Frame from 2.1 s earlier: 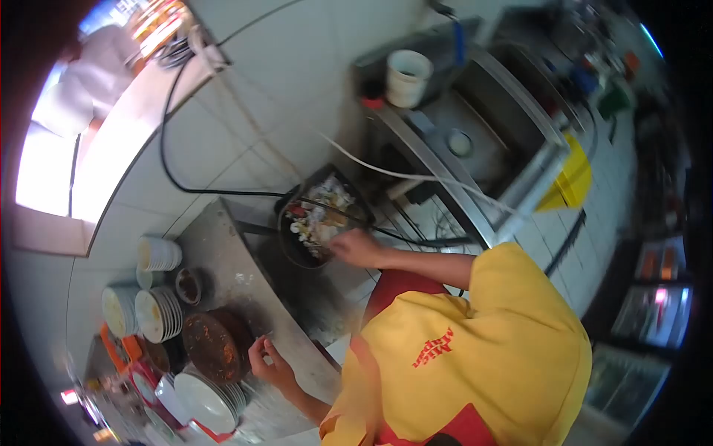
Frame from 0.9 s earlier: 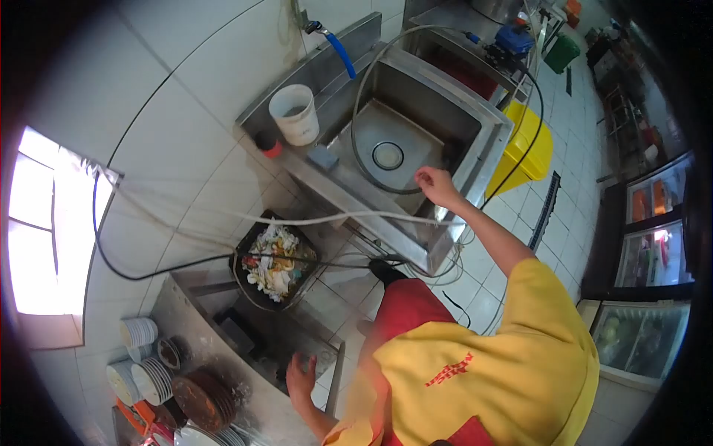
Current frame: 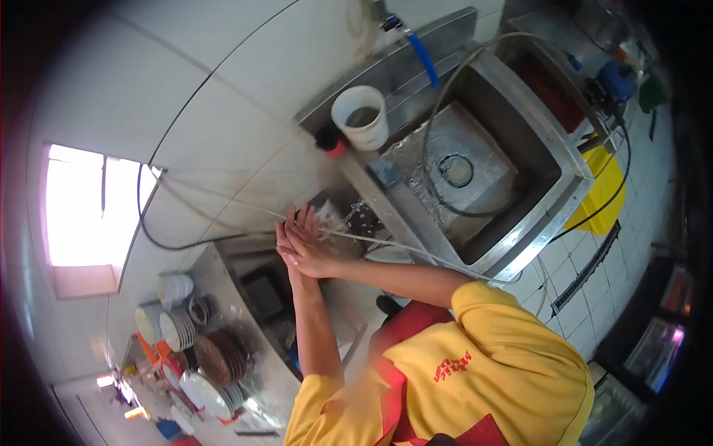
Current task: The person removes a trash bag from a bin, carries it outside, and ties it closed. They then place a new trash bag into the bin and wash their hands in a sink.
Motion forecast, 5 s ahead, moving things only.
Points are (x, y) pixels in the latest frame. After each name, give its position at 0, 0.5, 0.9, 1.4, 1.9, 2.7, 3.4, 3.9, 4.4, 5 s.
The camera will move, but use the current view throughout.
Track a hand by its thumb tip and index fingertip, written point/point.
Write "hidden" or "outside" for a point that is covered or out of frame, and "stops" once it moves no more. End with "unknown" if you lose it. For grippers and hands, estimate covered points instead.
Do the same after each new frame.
black trash bag full of waste: (330, 223) (330, 223) (330, 223) (330, 223) (330, 223) (330, 223) (341, 265) (389, 332) (416, 360) (408, 374)
grey rectangular trash bin: (330, 225) (330, 225) (330, 225) (330, 225) (330, 225) (330, 225) (341, 269) (390, 335) (414, 368) (407, 382)
beige hose: (223, 223) (223, 223) (223, 223) (223, 223) (223, 223) (244, 252) (264, 274) (327, 420) stops
left hand: (277, 226)/(293, 203) (261, 236)/(270, 213) (336, 221)/(347, 202) (331, 310)/(339, 305) (313, 294)/(315, 291) (338, 297)/(344, 292) (348, 295)/(346, 295) (401, 359)/(402, 358) (423, 385)/(423, 384) (420, 401)/(420, 399)
right hand: (281, 245)/(281, 226) (265, 221)/(268, 203) (319, 178)/(313, 156) (463, 224)/(478, 203) (390, 320)/(389, 313) (343, 288)/(347, 286) (365, 273)/(370, 272) (374, 285)/(374, 285) (414, 343)/(421, 336) (411, 350)/(412, 349)

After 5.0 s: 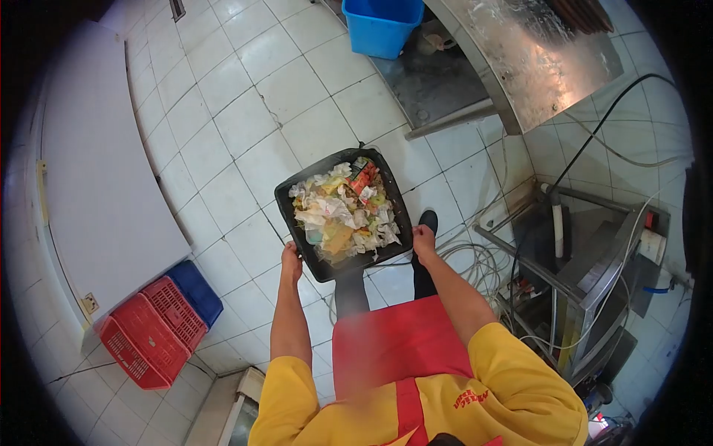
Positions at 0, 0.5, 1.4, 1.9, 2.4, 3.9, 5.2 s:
black trash bag full of waste: (345, 214) (343, 214) (341, 214) (342, 215) (339, 216) (357, 221) (334, 247)
grey rectangular trash bin: (345, 216) (375, 183) stops
left hand: (292, 239)/(299, 238) (307, 261)/(311, 269) (311, 269)/(313, 277) (315, 264)/(314, 272) (298, 262)/(297, 258) (317, 266)/(317, 264) (257, 311)/(267, 312)
right hand: (414, 226)/(411, 227) (413, 240)/(417, 241) (390, 258)/(395, 252) (418, 224)/(419, 230) (365, 163)/(372, 148) (375, 161)/(376, 156) (374, 157)/(391, 156)

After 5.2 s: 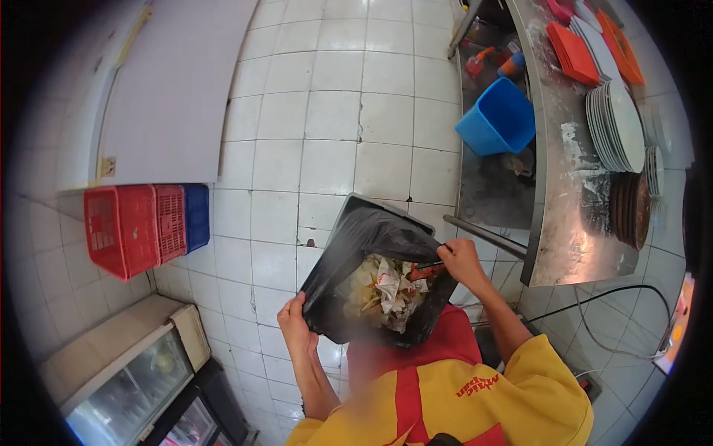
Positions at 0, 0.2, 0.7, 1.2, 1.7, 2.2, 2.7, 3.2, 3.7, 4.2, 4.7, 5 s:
black trash bag full of waste: (379, 281) (368, 320) (129, 402) (79, 199) (227, 112) (266, 102) (269, 104) (287, 59) (294, 68) (291, 70) (304, 22) outside
left hand: (301, 292)/(309, 297) (255, 314)/(264, 319) unknown
right hand: (442, 245)/(450, 249) (467, 253)/(478, 257) unknown

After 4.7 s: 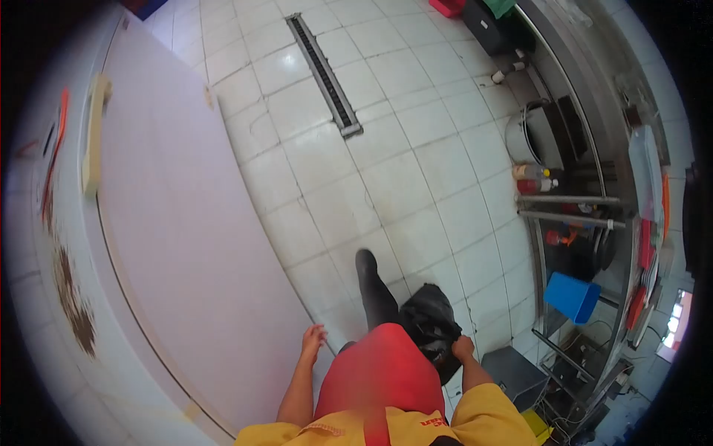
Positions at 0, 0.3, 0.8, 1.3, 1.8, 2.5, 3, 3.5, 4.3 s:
black trash bag full of waste: (431, 326) (421, 273) (398, 125) (357, 2) outside outside outside (128, 17) (73, 95)
light grey door: hidden (107, 32) (107, 32) (107, 32) (107, 32) (107, 32) (76, 47) (73, 60) (74, 50)
left hand: (320, 328)/(324, 323) (266, 291)/(270, 287) (213, 125)/(219, 125) (201, 64)/(206, 67) (181, 23)/(184, 29) (147, 33)/(147, 36) unknown
right hand: (455, 340)/(459, 339) (451, 282)/(455, 285) (431, 125)/(437, 129) outside outside outside outside (127, 16)/(130, 15) (77, 86)/(79, 86)

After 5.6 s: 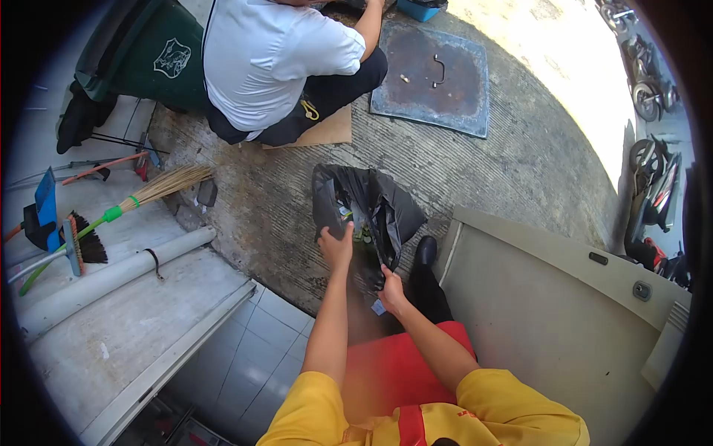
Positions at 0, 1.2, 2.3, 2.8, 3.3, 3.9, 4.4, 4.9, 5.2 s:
black trash bag full of waste: (368, 217) (372, 261) (372, 250) (372, 249) (373, 252) (373, 249) (372, 240) (350, 233) (295, 236)
left hand: (342, 223)/(332, 227) (319, 301)/(332, 296) (341, 286)/(360, 284) (386, 260)/(394, 275) (380, 272)/(382, 283) (390, 287)/(388, 290) (385, 300)/(381, 294) (304, 303)/(309, 298) (312, 305)/(319, 301)
right hand: (384, 263)/(377, 265) (432, 221)/(425, 217) (378, 273)/(379, 273) (379, 288)/(383, 286) (399, 250)/(410, 263) (364, 279)/(383, 281) (376, 272)/(381, 273) (364, 244)/(374, 240) (282, 246)/(294, 237)

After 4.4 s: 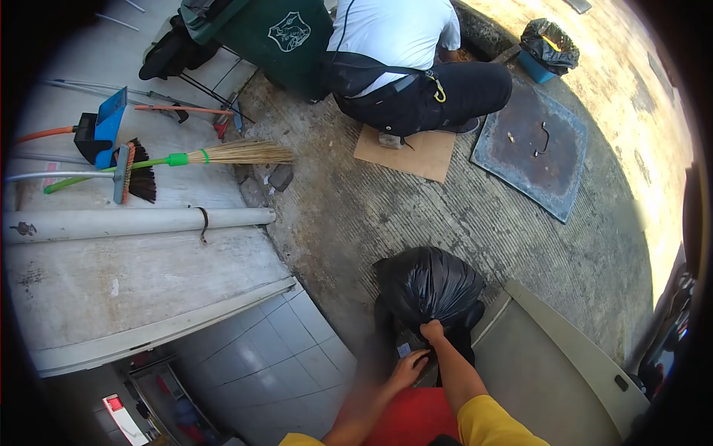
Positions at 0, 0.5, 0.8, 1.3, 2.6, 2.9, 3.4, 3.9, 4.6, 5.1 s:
black trash bag full of waste: (429, 288) (419, 274) (375, 257) (276, 226) (281, 224) stops
light grey door: (551, 379) (551, 379) (551, 379) (551, 379) outside outside hidden hidden hidden hidden
left hand: (426, 356)/(424, 348) (347, 329)/(353, 326) (352, 333)/(360, 332) (347, 333)/(352, 329) (281, 355)/(285, 357) (283, 397)/(288, 398) (260, 363)/(266, 362) (218, 264)/(228, 268) (201, 106)/(208, 113) outside
right hand: (424, 322)/(427, 324) (426, 293)/(437, 293) (348, 267)/(363, 263) (264, 238)/(271, 235) outside/(508, 438) outside/(502, 441) (438, 427)/(469, 419) (212, 70)/(219, 67) outside outside

